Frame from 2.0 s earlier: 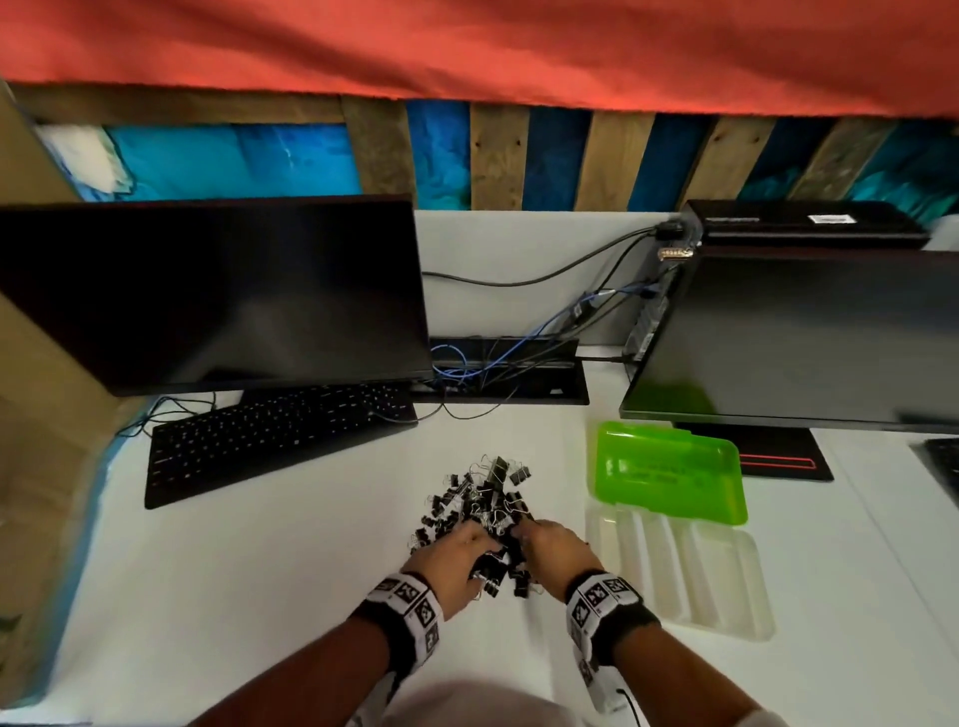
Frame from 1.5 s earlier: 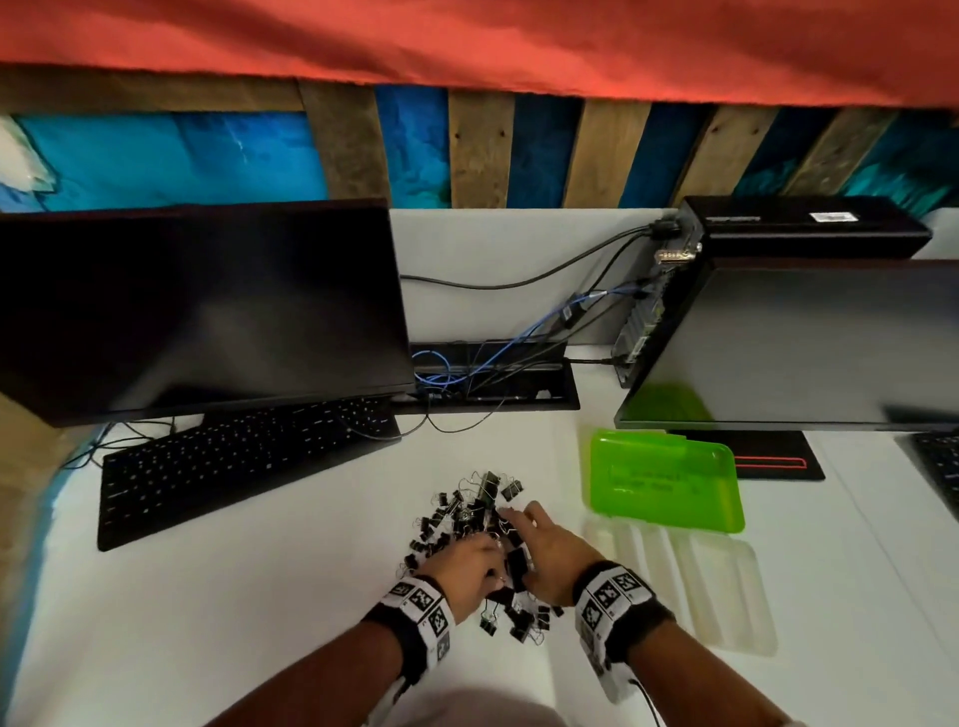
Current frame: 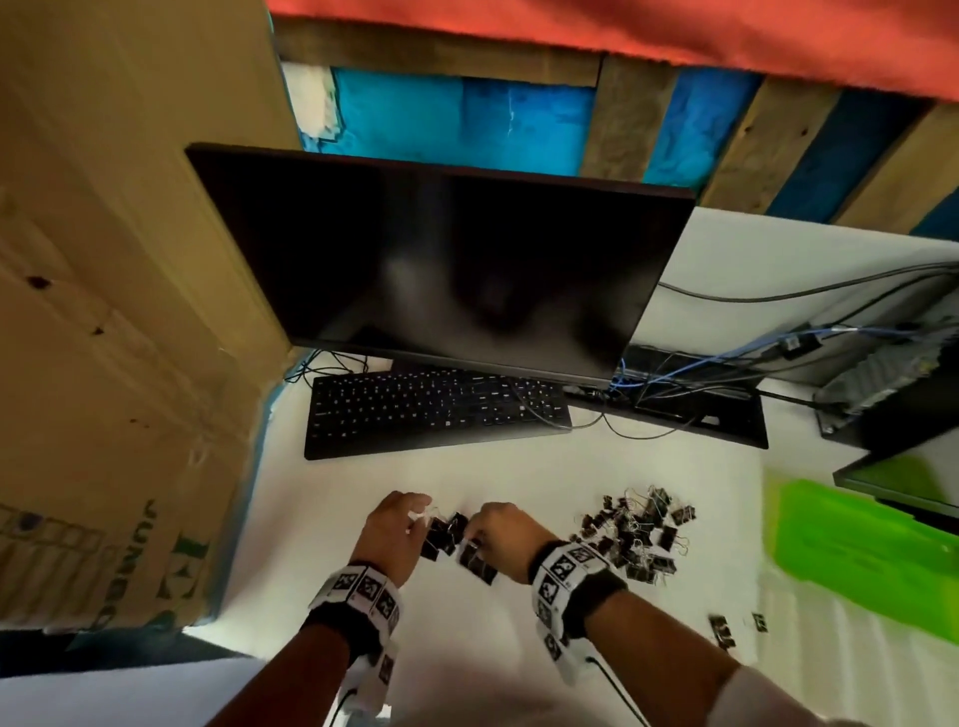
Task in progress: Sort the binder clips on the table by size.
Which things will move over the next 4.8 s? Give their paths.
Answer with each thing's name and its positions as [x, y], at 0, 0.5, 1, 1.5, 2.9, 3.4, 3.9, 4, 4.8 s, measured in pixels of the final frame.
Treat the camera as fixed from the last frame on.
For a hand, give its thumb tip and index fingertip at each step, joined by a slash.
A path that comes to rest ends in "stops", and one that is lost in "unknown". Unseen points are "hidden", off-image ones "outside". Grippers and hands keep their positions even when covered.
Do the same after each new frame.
pile of small black binder clips: [637, 532] [620, 550] [624, 551] [604, 555] [643, 564] [647, 573] [654, 577] [657, 579] [641, 557]
large black binder clip: hidden hidden hidden [534, 558] [485, 541] stops
left hand: [420, 518]/[432, 499] [563, 585]/[574, 550] [605, 572]/[604, 527] [533, 555]/[537, 562] [621, 580]/[639, 557] [637, 512]/[656, 493] [659, 508]/[671, 513] [654, 519]/[669, 518] [649, 566]/[661, 574]
right hand: [488, 543]/[466, 535] [677, 522]/[650, 496] [655, 526]/[643, 530] [624, 549]/[606, 522] [686, 634]/[675, 558] [687, 600]/[683, 572] [731, 547]/[716, 546] [743, 560]/[731, 551] [725, 622]/[715, 615]

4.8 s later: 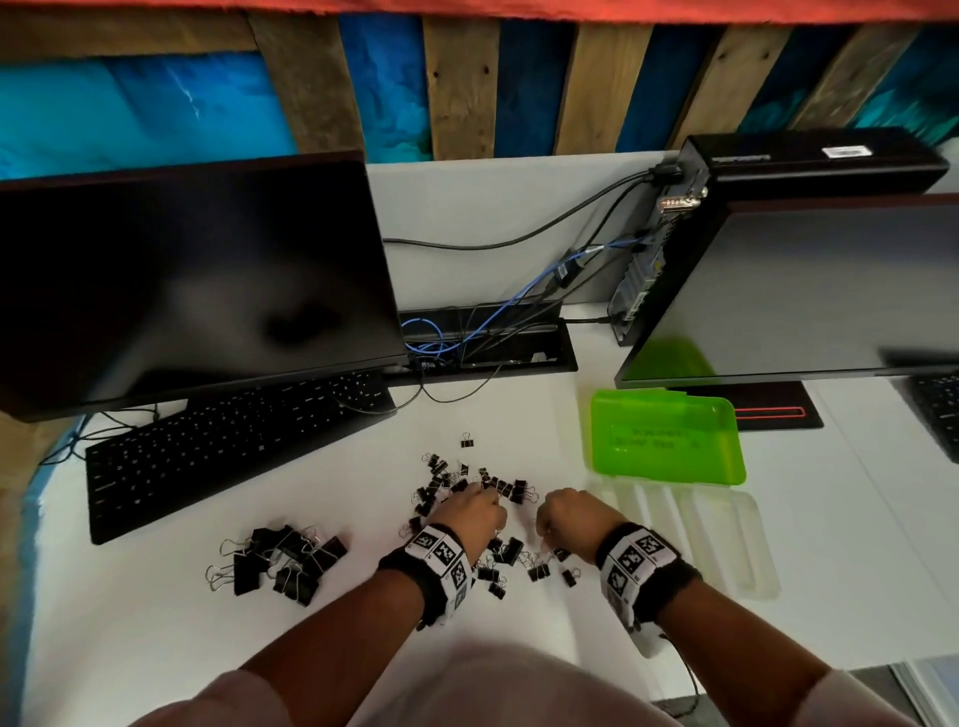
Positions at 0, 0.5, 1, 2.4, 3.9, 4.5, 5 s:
pile of small black binder clips: [482, 510] [487, 521] [491, 528] [459, 499] stops
bunch of medium black binder clips: hidden hidden [482, 547] [358, 650] [327, 617] [327, 617] hidden
handful of medium black binder clips: hidden hidden hidden hidden [519, 496] [527, 507] [528, 515]
left hand: [481, 518]/[497, 520] [481, 523]/[486, 526] [475, 539]/[482, 541] [377, 610]/[385, 578] [476, 575]/[486, 544] [454, 551]/[449, 555] [438, 528]/[439, 531]
right hand: [552, 542]/[545, 539] [535, 541]/[535, 542] [539, 535]/[530, 539] [487, 534]/[467, 545] [529, 501]/[511, 482] [531, 510]/[517, 502] [534, 520]/[521, 519]

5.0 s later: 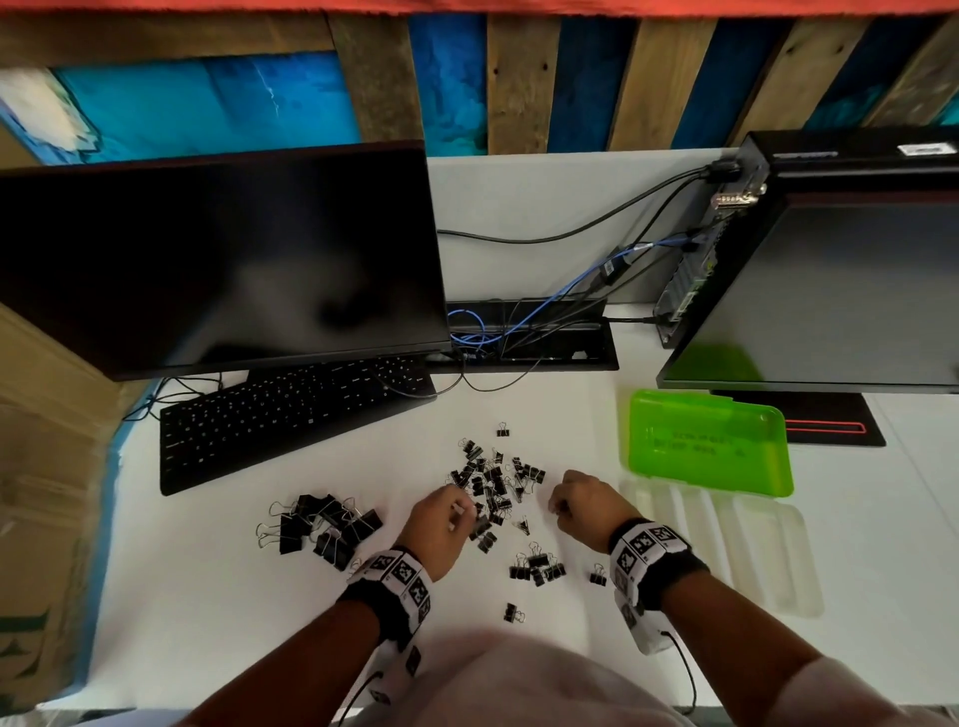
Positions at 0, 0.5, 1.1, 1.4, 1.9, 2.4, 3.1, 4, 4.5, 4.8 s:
handful of medium black binder clips: [559, 507] [526, 518] [532, 530] [444, 569] [393, 629] hidden hidden hidden hidden hidden
left hand: [470, 509]/[470, 512] [455, 530]/[460, 505] [454, 547]/[469, 517] [384, 577]/[400, 565] [338, 629]/[369, 597] [434, 539]/[453, 512] [502, 500]/[503, 464] [470, 482]/[498, 476] [501, 512]/[492, 506] [484, 488]/[487, 484]
right hand: [565, 512]/[552, 510] [527, 526]/[510, 511] [532, 541]/[515, 516] [441, 579]/[425, 558] [400, 626]/[377, 603] [529, 521]/[512, 515] [532, 492]/[529, 486] [561, 494]/[544, 496] [531, 499]/[533, 486] [533, 488]/[543, 481]

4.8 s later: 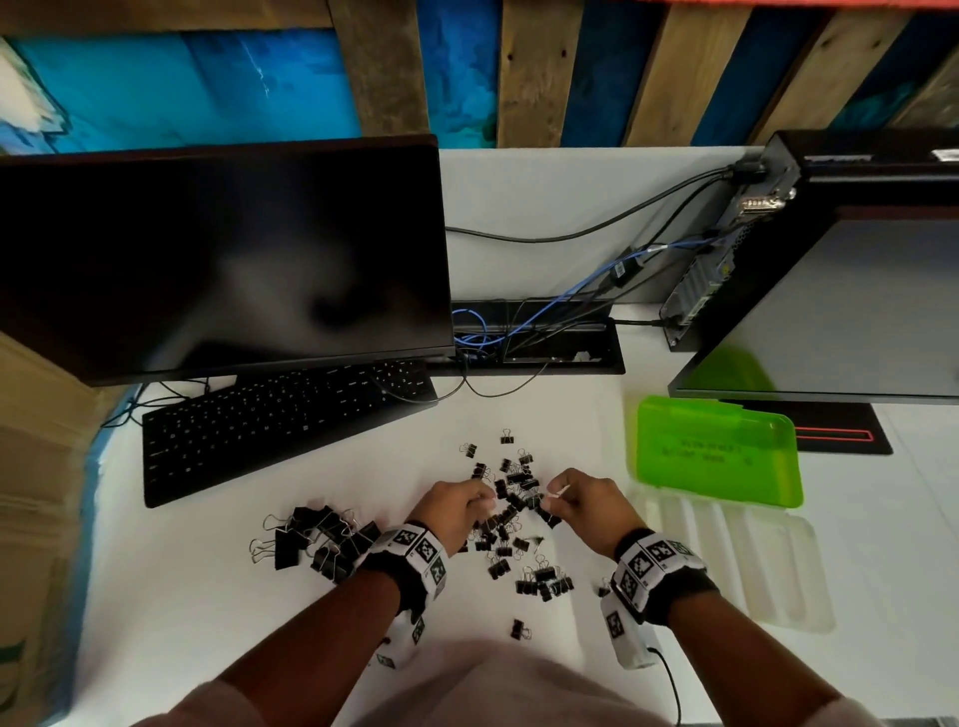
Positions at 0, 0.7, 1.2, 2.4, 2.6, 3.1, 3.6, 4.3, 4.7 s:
handful of black binder clips: hidden hidden hidden hidden hidden hidden [483, 554] [490, 574] [489, 582]
left hand: [490, 499]/[492, 495] [412, 592]/[415, 593] [408, 602]/[415, 581] [536, 545]/[534, 513] [513, 529]/[515, 507] [486, 534]/[491, 530] [495, 562]/[492, 545] [497, 561]/[499, 557] [495, 567]/[495, 561]
right hand: [541, 501]/[551, 494] [464, 582]/[443, 562] [549, 551]/[532, 536] [549, 527]/[530, 510] [543, 518]/[531, 508] [542, 558]/[516, 513] [536, 548]/[531, 536] [537, 556]/[536, 545] [534, 562]/[534, 552]

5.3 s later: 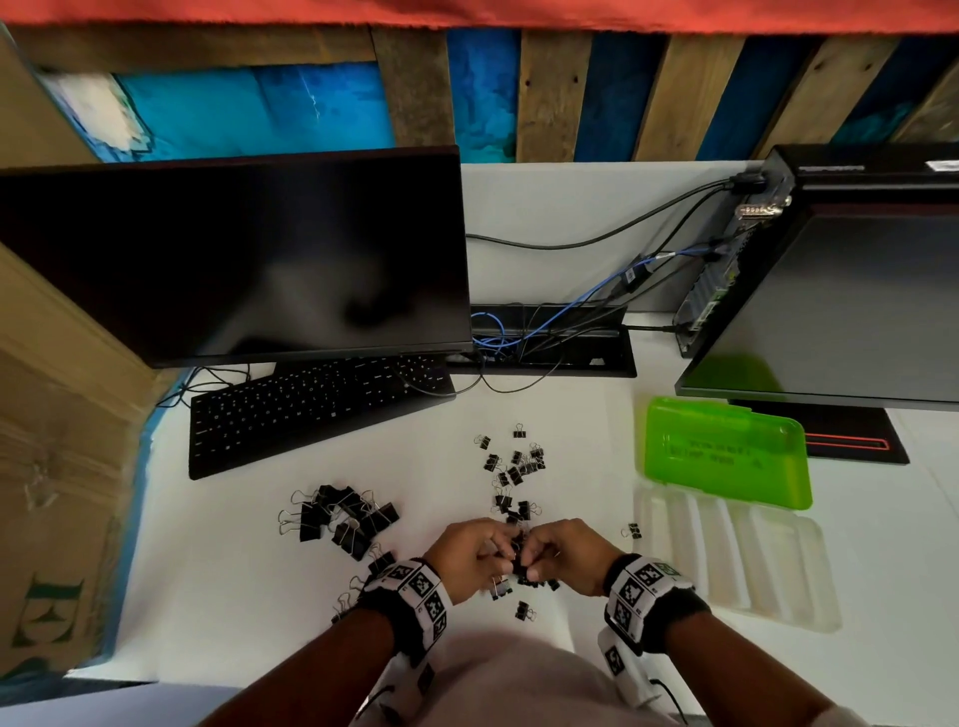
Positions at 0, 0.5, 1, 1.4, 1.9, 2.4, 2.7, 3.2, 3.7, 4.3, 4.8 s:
handful of black binder clips: [512, 558] [511, 557] [504, 563] [497, 560] [498, 558] [495, 575] [490, 567] [439, 593] [412, 631] [371, 614] [357, 612]
left hand: [506, 564]/[510, 558] [500, 560]/[502, 557] [499, 559]/[499, 557] [493, 554]/[494, 553] [496, 562]/[499, 560] [500, 562]/[501, 561] [490, 550]/[491, 548] [442, 576]/[442, 565] [418, 611]/[435, 574] [376, 635]/[386, 613] [462, 623]/[469, 604]
right hand: [530, 574]/[526, 567] [525, 557]/[523, 557] [531, 540]/[528, 542] [543, 554]/[540, 553] [540, 567]/[530, 563] [538, 547]/[533, 551] [533, 529]/[527, 518] [499, 547]/[478, 546] [461, 600]/[438, 575] [508, 601]/[465, 570] [529, 632]/[501, 609]

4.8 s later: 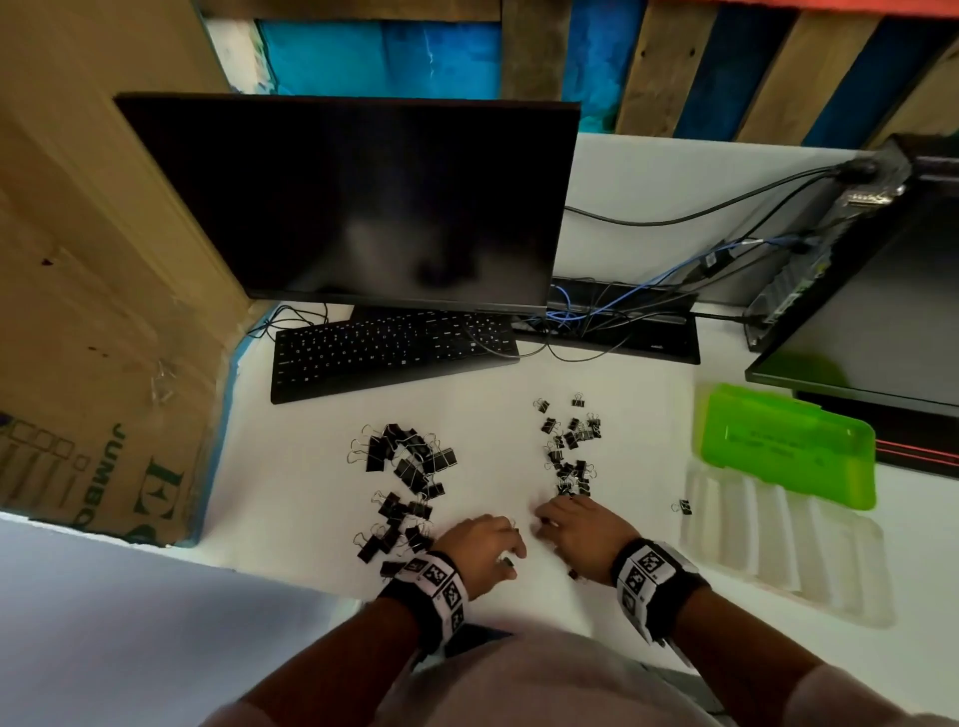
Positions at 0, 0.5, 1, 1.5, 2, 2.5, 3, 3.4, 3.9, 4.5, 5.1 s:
pile of small black binder clips: [571, 472] [592, 475] [603, 471] [603, 471] [603, 471] [603, 471] [606, 498] [596, 503] stops
left hand: [514, 562]/[521, 546] [513, 517]/[521, 506] [560, 465]/[573, 452] [566, 472]/[582, 438] [506, 522]/[515, 497] [522, 509]/[533, 495] [585, 534]/[598, 506] [585, 497]/[597, 486] [556, 476]/[587, 467] [567, 511]/[575, 496] [566, 522]/[575, 490]
right hand: [574, 582]/[549, 558] [608, 471]/[577, 451] [660, 458]/[632, 451] [622, 492]/[591, 451] [547, 508]/[527, 511] [639, 475]/[601, 468] [612, 545]/[619, 520] [665, 533]/[671, 482] [672, 528]/[661, 496] [598, 507]/[594, 504] [619, 512]/[603, 500]

